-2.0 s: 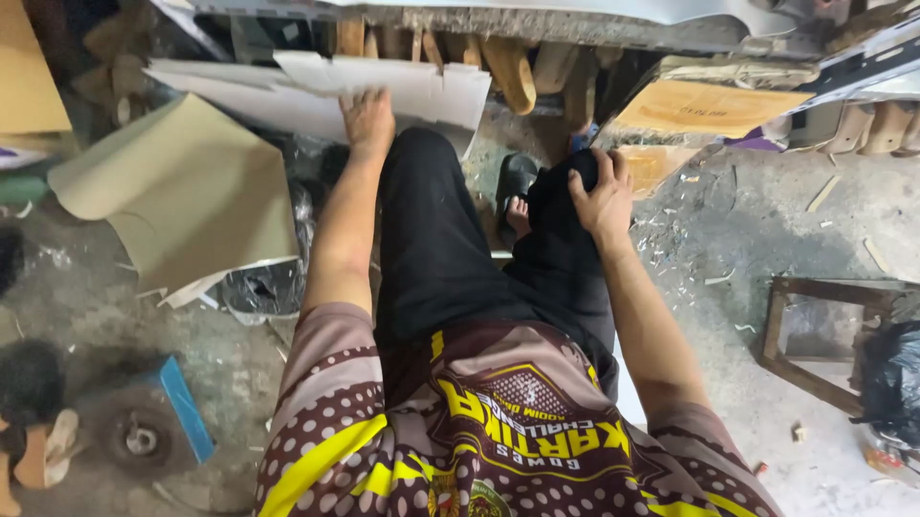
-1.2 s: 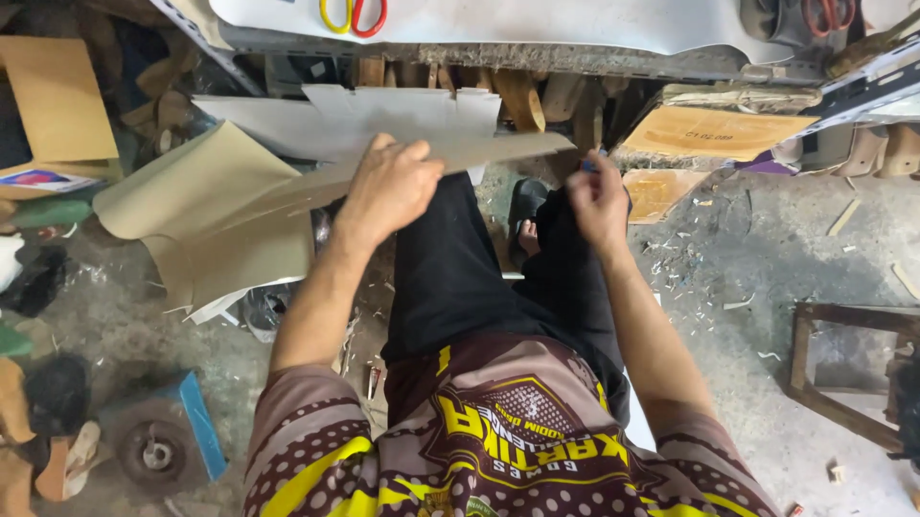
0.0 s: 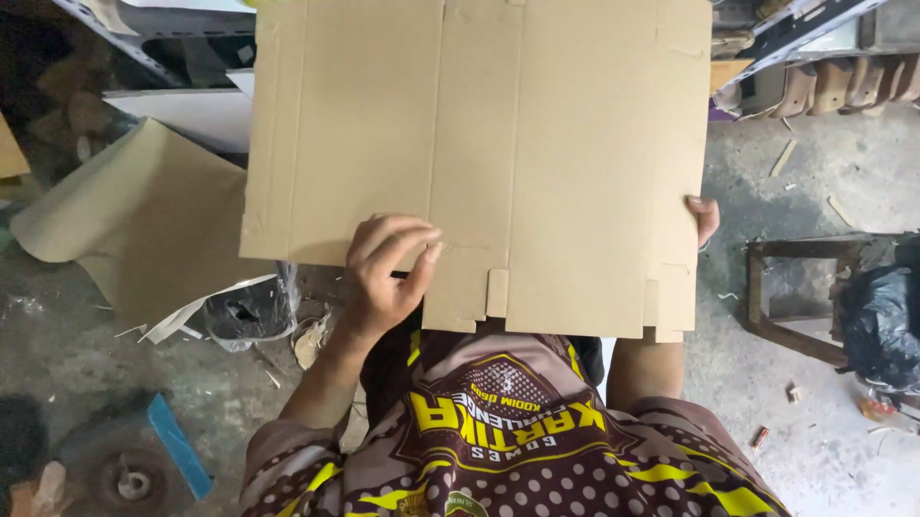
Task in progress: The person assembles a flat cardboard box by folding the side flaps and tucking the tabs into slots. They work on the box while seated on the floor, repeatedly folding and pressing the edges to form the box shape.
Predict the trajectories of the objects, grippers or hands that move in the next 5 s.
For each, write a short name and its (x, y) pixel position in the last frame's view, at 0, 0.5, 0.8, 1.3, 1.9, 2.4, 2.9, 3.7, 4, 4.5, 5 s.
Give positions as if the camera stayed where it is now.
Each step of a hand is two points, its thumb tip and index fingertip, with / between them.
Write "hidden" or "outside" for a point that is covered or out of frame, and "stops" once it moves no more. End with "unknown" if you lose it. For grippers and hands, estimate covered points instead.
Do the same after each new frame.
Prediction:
brown and white cardboard box blank: (482, 144) (576, 110) (483, 114) (457, 148) (458, 152) (464, 155) (469, 157) (463, 157) (463, 157) (464, 155) (484, 153)
left hand: (435, 247)/(439, 233) (424, 199)/(412, 179) (393, 174)/(387, 171) (351, 162)/(341, 160) (544, 216)/(545, 177) (555, 217)/(562, 190) (558, 227)/(567, 199) (591, 201)/(585, 198) (595, 199)/(585, 200) (563, 169)/(563, 172) (261, 231)/(242, 241)
right hand: (687, 189)/(662, 142) (612, 207)/(609, 166) (480, 211)/(480, 202) (510, 239)/(496, 237) (601, 191)/(612, 202) (592, 201)/(594, 205) (594, 204)/(600, 215) (594, 201)/(589, 206) (594, 201)/(591, 206) (605, 196)/(602, 209) (665, 187)/(667, 178)

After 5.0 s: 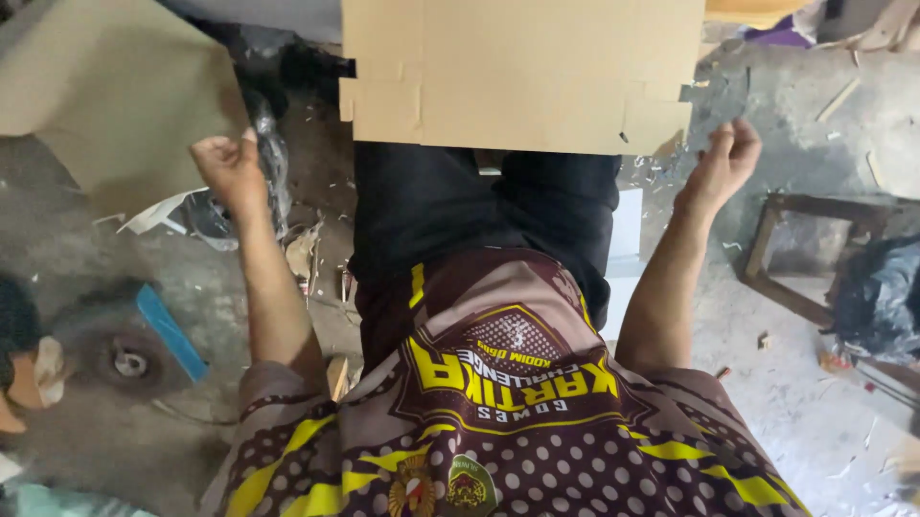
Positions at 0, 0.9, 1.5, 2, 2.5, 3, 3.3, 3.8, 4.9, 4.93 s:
brown and white cardboard box blank: (517, 60) (516, 71) (512, 73) (512, 73) (510, 73) (506, 58) (513, 17) (507, 28) (502, 60) (506, 62)
left hand: (246, 131)/(223, 141) (381, 112)/(392, 112) (372, 108)/(390, 108) (373, 107)/(392, 108) (374, 111)/(391, 105) (309, 113)/(292, 101) (445, 119)/(431, 89) (470, 156)/(481, 88) (468, 198)/(472, 142) (471, 198)/(472, 142)
right hand: (728, 132)/(731, 121) (414, 126)/(416, 109) (400, 124)/(391, 120) (398, 123)/(399, 108) (408, 99)/(410, 100) (700, 73)/(681, 83) (733, 107)/(743, 93) (556, 158)/(544, 99) (547, 204)/(544, 143) (548, 202)/(546, 144)

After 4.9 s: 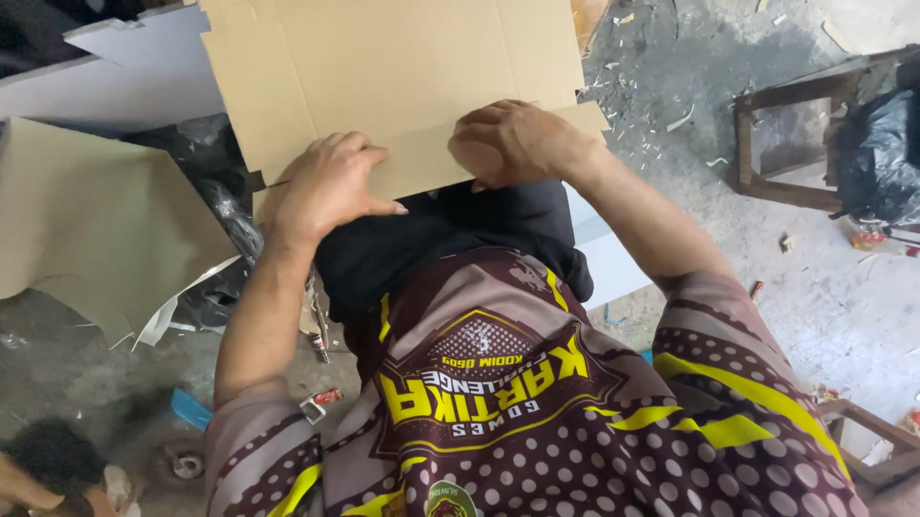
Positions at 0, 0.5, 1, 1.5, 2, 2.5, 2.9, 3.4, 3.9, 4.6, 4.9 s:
brown and white cardboard box blank: (395, 72) (390, 50) (384, 43) (373, 38) (382, 39) (388, 42) (399, 41) (394, 35) stops
left hand: (401, 212)/(385, 159) (376, 118)/(321, 123) (374, 81)/outside (370, 77)/(299, 8) (374, 75)/(299, 7) (396, 77)/(359, 15) (491, 100)/(454, 49) (373, 103)/(322, 62) (364, 104)/(323, 66) (277, 127)/(222, 98) (301, 78)/(235, 27)
right hand: (478, 190)/(457, 136) (449, 87)/(485, 92) (429, 59)/outside (366, 155)/(374, 84) (503, 85)/(536, 29) (455, 95)/(466, 43) (459, 95)/(463, 44) (451, 93)/(461, 41) (451, 95)/(461, 42) (454, 94)/(465, 41) (457, 59)/outside

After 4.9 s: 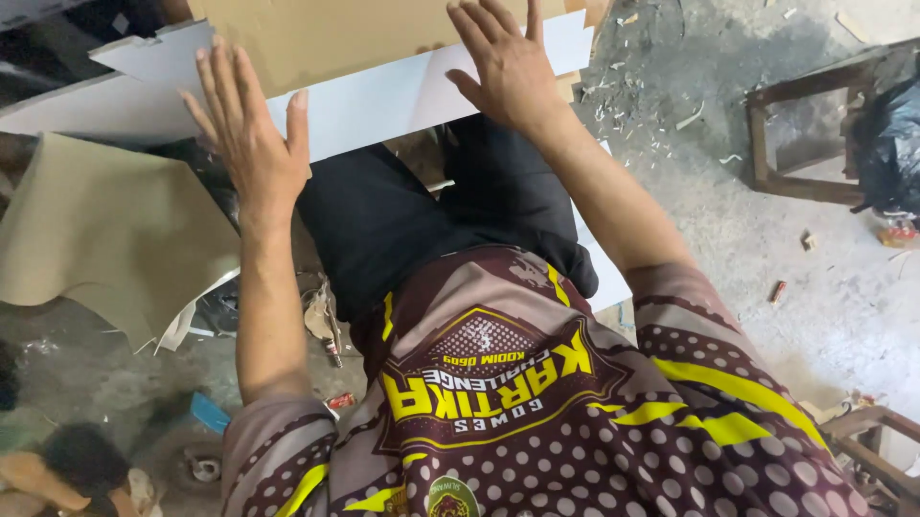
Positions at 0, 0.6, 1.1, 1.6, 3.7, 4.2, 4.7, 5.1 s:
brown and white cardboard box blank: (395, 43) (398, 69) (402, 62) (391, 40) (403, 69) (408, 75) (411, 88) (426, 149)
left hand: (299, 91)/(238, 46) (380, 215)/(371, 186) (366, 145)/(352, 109) outside/(155, 25) (456, 148)/(432, 85) (446, 114)/(421, 54) (422, 159)/(415, 102) (262, 284)/(311, 200)
right hand: (451, 68)/(453, 8) (502, 164)/(501, 154) (548, 48)/(543, 32) outside unknown

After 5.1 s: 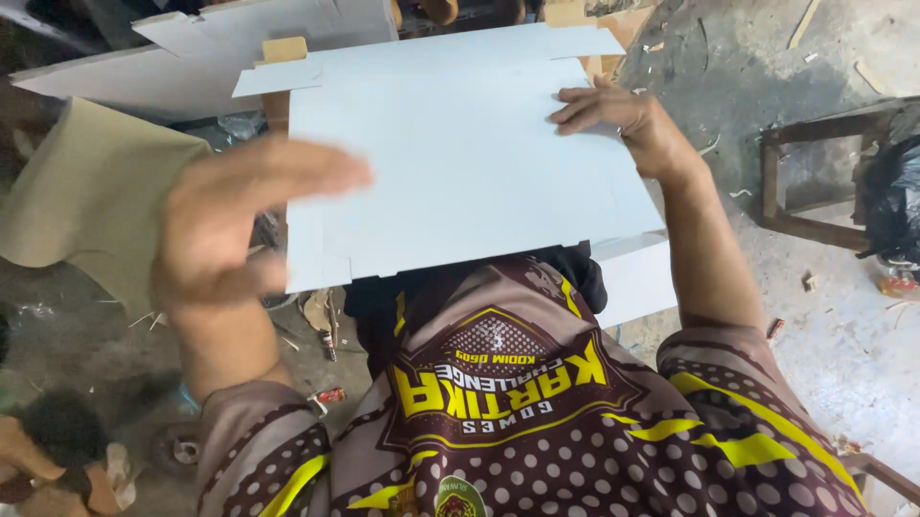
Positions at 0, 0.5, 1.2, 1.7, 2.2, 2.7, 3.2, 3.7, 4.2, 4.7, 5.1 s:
brown and white cardboard box blank: (453, 151) (455, 160) (453, 161) (460, 157) (452, 161) (457, 162) (455, 154) (457, 156) (458, 148) (444, 115) (452, 110)
left hand: (297, 263)/(351, 186) (434, 120)/(411, 68) (423, 131)/(401, 82) (391, 121)/(364, 76) (371, 125)/(358, 83) (460, 111)/(452, 71) (359, 109)/(345, 67) (328, 180)/(346, 125) (343, 172)/(348, 139) (346, 84)/(310, 123) (349, 102)/(361, 79)
right hand: (574, 160)/(565, 133) (586, 175)/(555, 161) (434, 134)/(446, 79) (523, 90)/(552, 44) (495, 86)/(507, 41) (454, 135)/(457, 86) (541, 112)/(537, 74) (592, 142)/(557, 92) (566, 137)/(555, 100) (553, 47)/(588, 77) (542, 57)/(574, 27)

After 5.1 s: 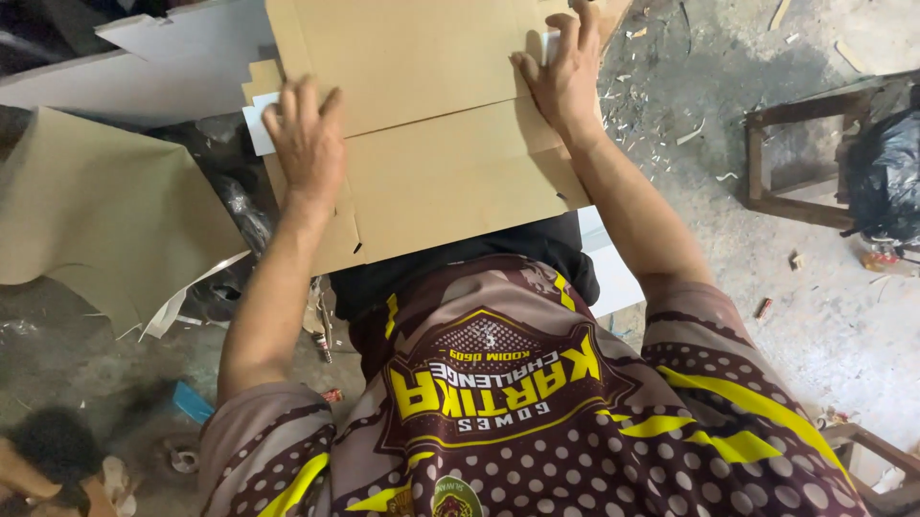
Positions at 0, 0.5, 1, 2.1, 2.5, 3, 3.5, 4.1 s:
brown and white cardboard box blank: (428, 112) (440, 114) (437, 115) (424, 112) (425, 109) (425, 103) (421, 99) (416, 98)
left hand: (321, 108)/(333, 83) (371, 153)/(367, 111) (383, 145)/(366, 107) (386, 135)/(341, 88) (330, 90)/(257, 63) (289, 64)/(230, 40) (308, 75)/(297, 62) (310, 82)/(299, 65)
right hand: (518, 53)/(549, 23) (382, 147)/(378, 95) (501, 110)/(519, 61) (497, 105)/(514, 59) (500, 104)/(516, 60) (526, 80)/(530, 52) (541, 68)/(559, 58) (543, 54)/(549, 66)

